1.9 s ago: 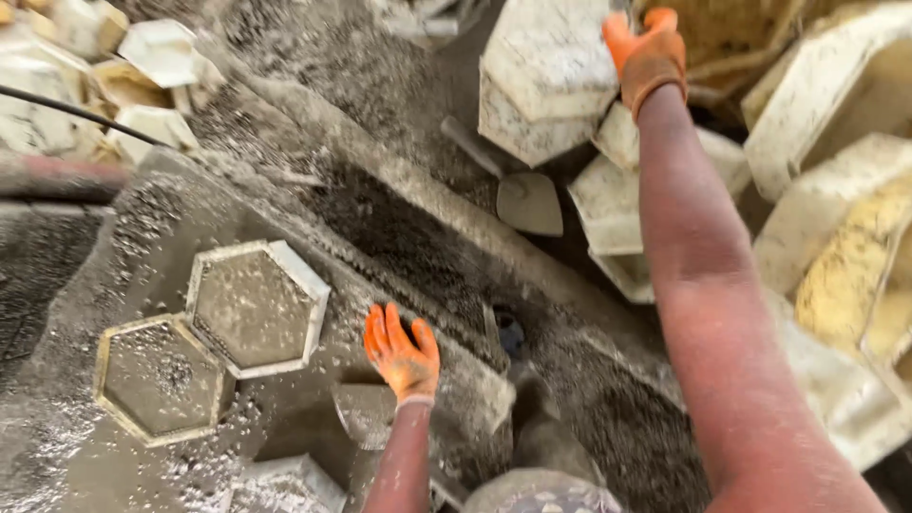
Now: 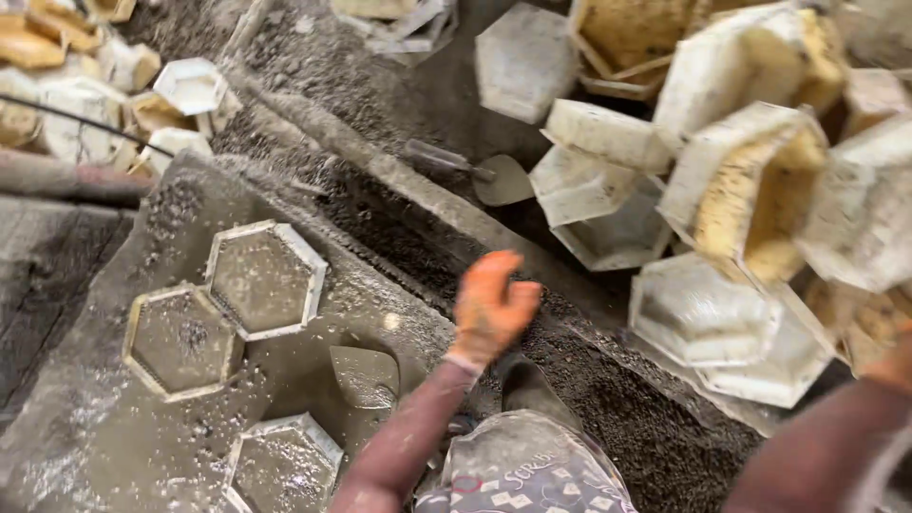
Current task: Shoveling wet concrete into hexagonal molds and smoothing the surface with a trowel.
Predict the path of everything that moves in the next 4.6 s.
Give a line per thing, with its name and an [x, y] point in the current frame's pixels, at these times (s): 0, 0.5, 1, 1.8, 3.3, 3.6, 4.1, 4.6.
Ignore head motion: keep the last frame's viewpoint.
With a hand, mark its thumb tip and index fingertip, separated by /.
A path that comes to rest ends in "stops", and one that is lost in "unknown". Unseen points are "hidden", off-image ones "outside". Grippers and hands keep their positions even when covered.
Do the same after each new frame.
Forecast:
empty white hexagonal mold: [524, 61] [524, 61] [466, 95] [411, 102] hidden hidden hidden hidden
metal trowel: [493, 178] [493, 178] [493, 178] [493, 178] [493, 178] [428, 152] [344, 81] [344, 81]
left hand: [529, 286]/[513, 257] [385, 238]/[376, 228] [379, 238]/[374, 224] [382, 244]/[375, 230] [382, 241]/[378, 229] [379, 245]/[374, 232] [370, 250]/[367, 237] [336, 386]/[320, 377]

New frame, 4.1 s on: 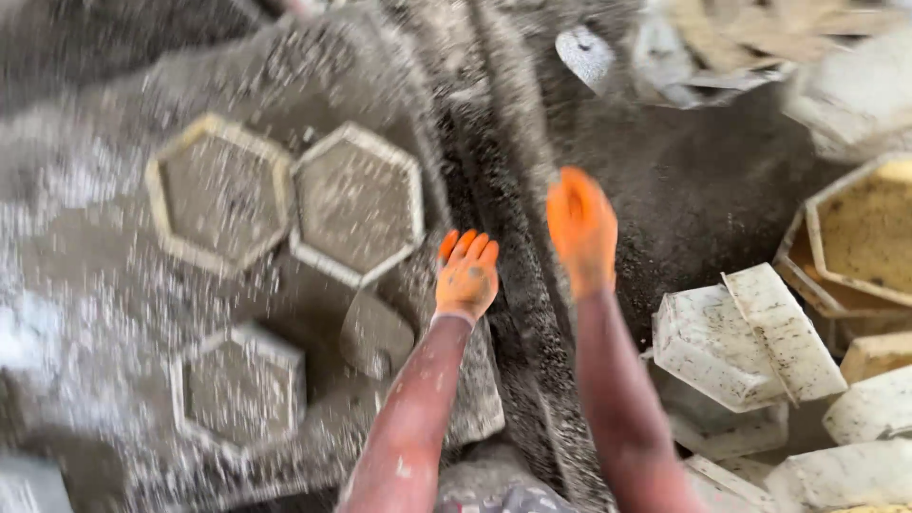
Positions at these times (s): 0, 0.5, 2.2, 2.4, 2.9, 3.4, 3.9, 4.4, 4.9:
white hexagonal mold filled with concrete: [237, 389] [237, 389] [520, 295] [626, 214] [593, 210] stops
white hexagonal mold filled with concrete: [356, 204] [356, 204] [356, 204] [356, 204] [356, 204] [394, 254] [662, 195] [656, 182] [656, 182]
left hand: [488, 260]/[494, 246] [391, 405]/[380, 383] [462, 293]/[458, 272] [578, 195]/[573, 188] [410, 246]/[399, 227] [321, 255]/[322, 256] [613, 192]/[605, 196] [357, 226]/[348, 220] [138, 233]/[132, 231]
right hand: [556, 188]/[568, 170] [505, 398]/[511, 379] [597, 303]/[607, 288] [696, 222]/[705, 218] [611, 172]/[597, 167] [440, 228]/[452, 224] [736, 190]/[747, 182] [711, 215]/[733, 194] [396, 276]/[402, 241]

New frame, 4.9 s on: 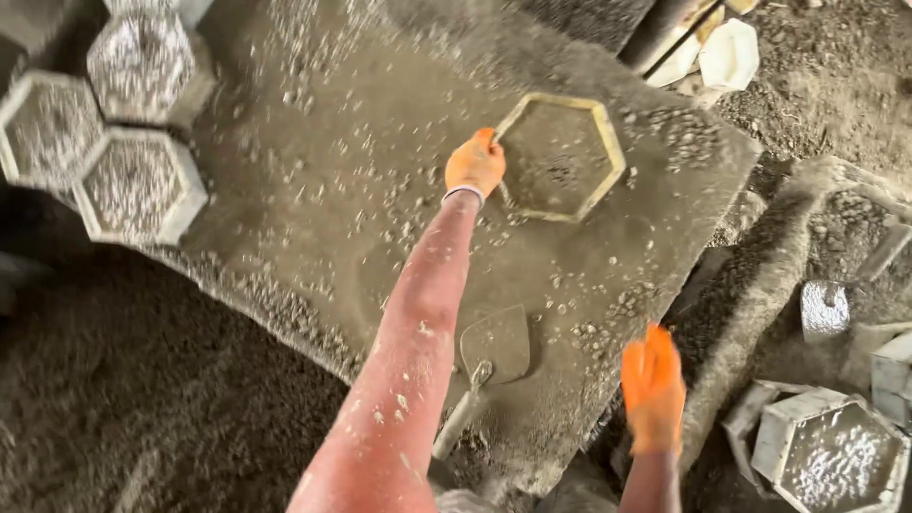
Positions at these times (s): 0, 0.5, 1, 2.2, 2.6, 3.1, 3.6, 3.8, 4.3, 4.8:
cement-coated trowel: [493, 351] [493, 351] [493, 351] [493, 351] [499, 353] [503, 224] [494, 232] [519, 279] [586, 364] [487, 339]
yellowish hexagonal mold filled with concrete: [557, 157] [524, 231] [684, 363] [864, 499] stops
white hexagonal mold filled with concrete: [138, 187] [138, 187] [138, 187] [138, 187] [138, 187] [136, 202] [298, 258] [423, 300] [495, 325] [495, 325]
left hand: [495, 146]/[487, 139] [476, 243]/[469, 237] [691, 329]/[689, 306] [587, 454]/[593, 444] [374, 377]/[374, 361] [168, 231]/[157, 232] [337, 283]/[335, 282] [443, 351]/[441, 345] [401, 319]/[397, 302] [421, 331]/[418, 317]
right hand: [637, 353]/[655, 333] [582, 211]/[582, 204] [783, 415]/[781, 410] [563, 433]/[576, 424] [449, 388]/[467, 390] [459, 272]/[476, 281] [464, 280]/[482, 287] [493, 334]/[508, 344] [552, 420]/[566, 433] [476, 402]/[493, 411]

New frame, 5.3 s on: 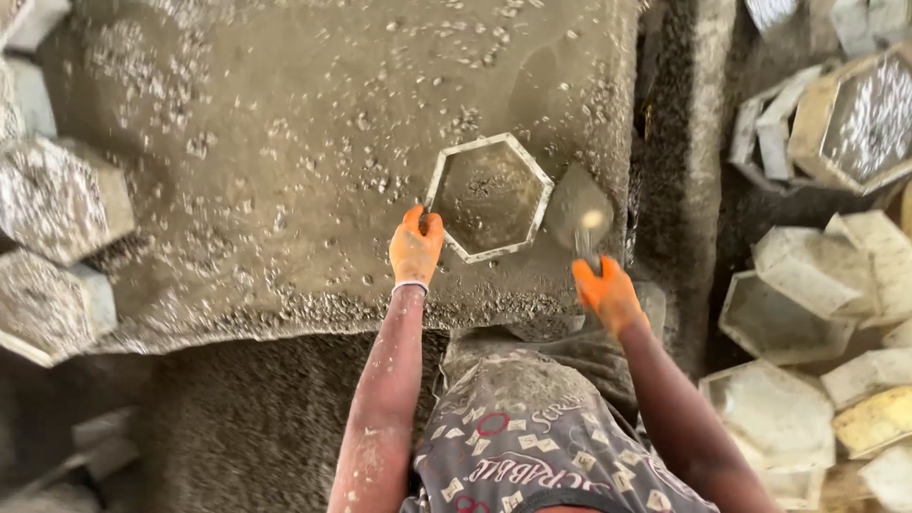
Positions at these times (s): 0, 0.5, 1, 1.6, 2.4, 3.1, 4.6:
cement-coated trowel: [581, 211] [639, 207] [703, 202] [614, 204] [520, 207] [507, 195] [584, 204]
white hexagonal mold filled with concrete: [487, 197] [531, 202] [863, 168] outside hidden hidden hidden
cement-stained hexagonal mold filled with concrete: [63, 200] [63, 200] [63, 200] [63, 200] [63, 200] [55, 208] [473, 209]
left hand: [434, 218]/[422, 211] [478, 206]/[464, 207] [837, 116]/[818, 111] [887, 66]/[867, 80] [211, 268]/[177, 271] [126, 216]/[120, 223] [462, 199]/[457, 210]
right hand: [576, 265]/[586, 276] [583, 192]/[583, 194] [897, 208]/[884, 214] outside [519, 255]/[537, 242] [527, 257]/[532, 244] [566, 273]/[570, 271]

